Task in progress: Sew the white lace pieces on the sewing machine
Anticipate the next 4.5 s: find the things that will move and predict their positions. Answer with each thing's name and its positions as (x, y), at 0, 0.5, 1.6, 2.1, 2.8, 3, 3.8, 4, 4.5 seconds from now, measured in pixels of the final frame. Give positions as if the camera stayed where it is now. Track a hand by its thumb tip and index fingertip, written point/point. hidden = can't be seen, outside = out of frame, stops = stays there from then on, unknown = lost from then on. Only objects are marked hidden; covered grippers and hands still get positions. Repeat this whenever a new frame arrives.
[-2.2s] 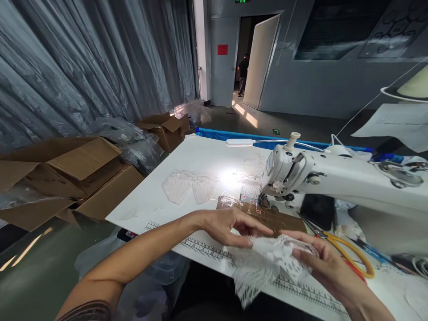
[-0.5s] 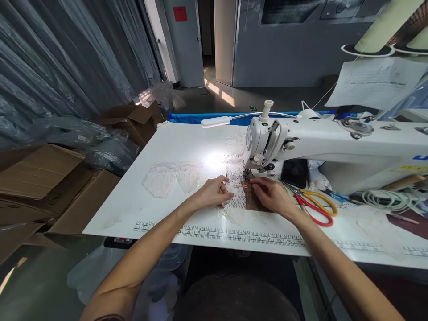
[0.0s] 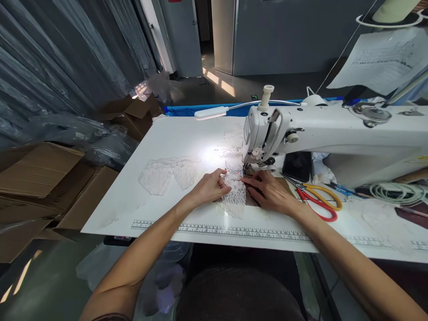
left hand: (232, 189)/(230, 174) (232, 186)/(227, 172) (232, 186)/(227, 172) (230, 182)/(226, 170) (241, 186)/(243, 178) (242, 184)/(243, 175) (241, 184)/(244, 175) (241, 183)/(244, 175) (241, 186)/(245, 182)
right hand: (249, 190)/(241, 182) (251, 190)/(241, 182) (252, 198)/(240, 191) (252, 198)/(239, 192) (253, 196)/(241, 189) stops

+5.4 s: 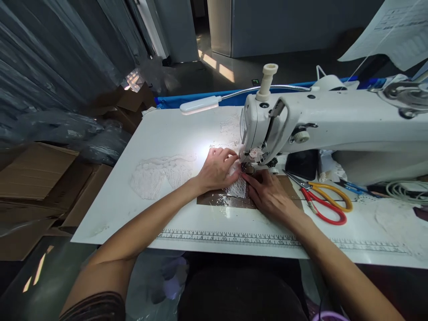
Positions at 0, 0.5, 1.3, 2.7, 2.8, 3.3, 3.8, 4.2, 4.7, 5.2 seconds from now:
white lace piece: (235, 178) (237, 183) (239, 184) (240, 182) (240, 181) (237, 175) (236, 172) (235, 168) (233, 162) (232, 159)
left hand: (238, 170)/(237, 161) (235, 186)/(239, 177) (239, 187)/(239, 186) (239, 194)/(238, 196) (238, 196)/(239, 196) (236, 206)/(238, 197) (235, 203)/(241, 191) (238, 201)/(243, 184) (239, 198)/(243, 179) (240, 195)/(242, 173)
right hand: (251, 189)/(242, 176) (273, 193)/(262, 179) (249, 192)/(244, 187) (253, 188)/(243, 181) (254, 190)/(242, 183) (252, 191)/(242, 185) (252, 185)/(242, 177) (252, 186)/(242, 176) (252, 186)/(242, 177) (260, 179)/(255, 181)

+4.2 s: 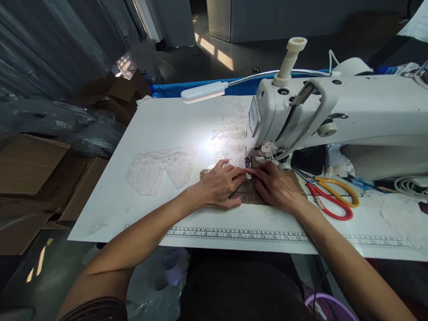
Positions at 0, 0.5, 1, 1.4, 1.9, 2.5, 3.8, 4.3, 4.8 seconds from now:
white lace piece: (239, 162) (237, 157) (236, 153) (235, 152) (235, 142) (232, 139) stops
left hand: (243, 197)/(248, 180) (243, 194)/(248, 174) (244, 190)/(247, 168) (245, 191)/(247, 165) (244, 168)/(249, 160) (170, 157)/(162, 156) (140, 163)/(142, 158) (146, 161)/(143, 154) (140, 165)/(147, 164)
right hand: (258, 181)/(246, 170) (257, 182)/(247, 172) (266, 174)/(260, 176) (264, 176)/(259, 169) (268, 198)/(264, 181) (268, 202)/(264, 185) stops

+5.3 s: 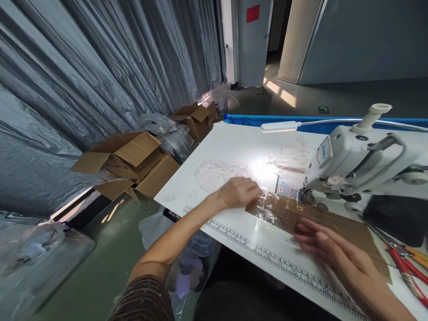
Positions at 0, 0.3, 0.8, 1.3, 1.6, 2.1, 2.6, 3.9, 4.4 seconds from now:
white lace piece: (257, 202) (284, 229) (311, 260) (307, 222) (299, 220) (278, 217) (281, 212) (280, 214) (283, 220)
left hand: (256, 193)/(257, 198) (322, 277)/(326, 258) (288, 228)/(298, 224) (287, 225)/(293, 218) (292, 222)/(295, 198) (278, 209)/(275, 189) (280, 202)/(271, 183) (277, 196)/(274, 185) (296, 214)/(294, 207)
right hand: (317, 234)/(302, 226) (294, 235)/(291, 236) (329, 249)/(311, 241) (329, 220)/(350, 233) (305, 212)/(306, 208) (307, 223)/(295, 207) (311, 221)/(298, 204) (311, 232)/(294, 219) (310, 232)/(294, 218)

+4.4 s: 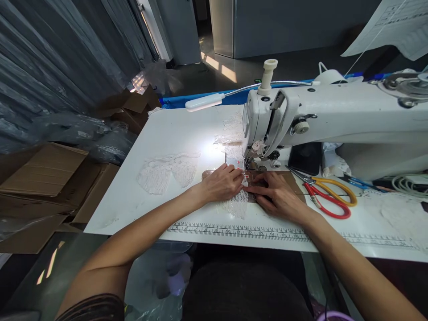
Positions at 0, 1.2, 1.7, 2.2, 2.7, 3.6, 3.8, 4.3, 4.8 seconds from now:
white lace piece: (236, 195) (236, 188) (237, 186) (237, 186) (238, 186) (241, 179) (239, 176) (241, 179) (239, 180)
left hand: (243, 186)/(242, 180) (242, 182)/(244, 171) (242, 181)/(245, 168) (242, 181)/(246, 168) (243, 180)/(246, 173) (245, 180)/(245, 169) (241, 172)/(242, 162) (243, 190)/(240, 190) (245, 189)/(244, 184)
right hand: (257, 196)/(243, 190) (256, 192)/(243, 185) (254, 191)/(243, 181) (254, 191)/(243, 181) (254, 191)/(244, 181) (252, 182)/(246, 172) (261, 184)/(254, 169) (270, 194)/(260, 183) (248, 188)/(247, 188)

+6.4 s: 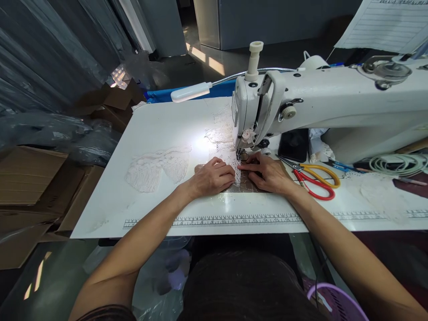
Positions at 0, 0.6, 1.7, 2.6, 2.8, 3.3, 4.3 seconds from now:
white lace piece: (234, 168) (234, 168) (234, 168) (232, 160) (231, 158) (228, 152) (226, 147)
left hand: (233, 180)/(233, 183) (234, 178)/(233, 181) (235, 183)/(234, 186) (233, 189)/(235, 180) (233, 187)/(236, 177) (234, 184)/(237, 170) (237, 181)/(238, 159)
right hand: (249, 173)/(238, 169) (253, 169)/(242, 161) (250, 177)/(238, 175) (248, 174)/(237, 170) (248, 172)/(238, 167) (248, 171)/(237, 164) (254, 153)/(248, 157)

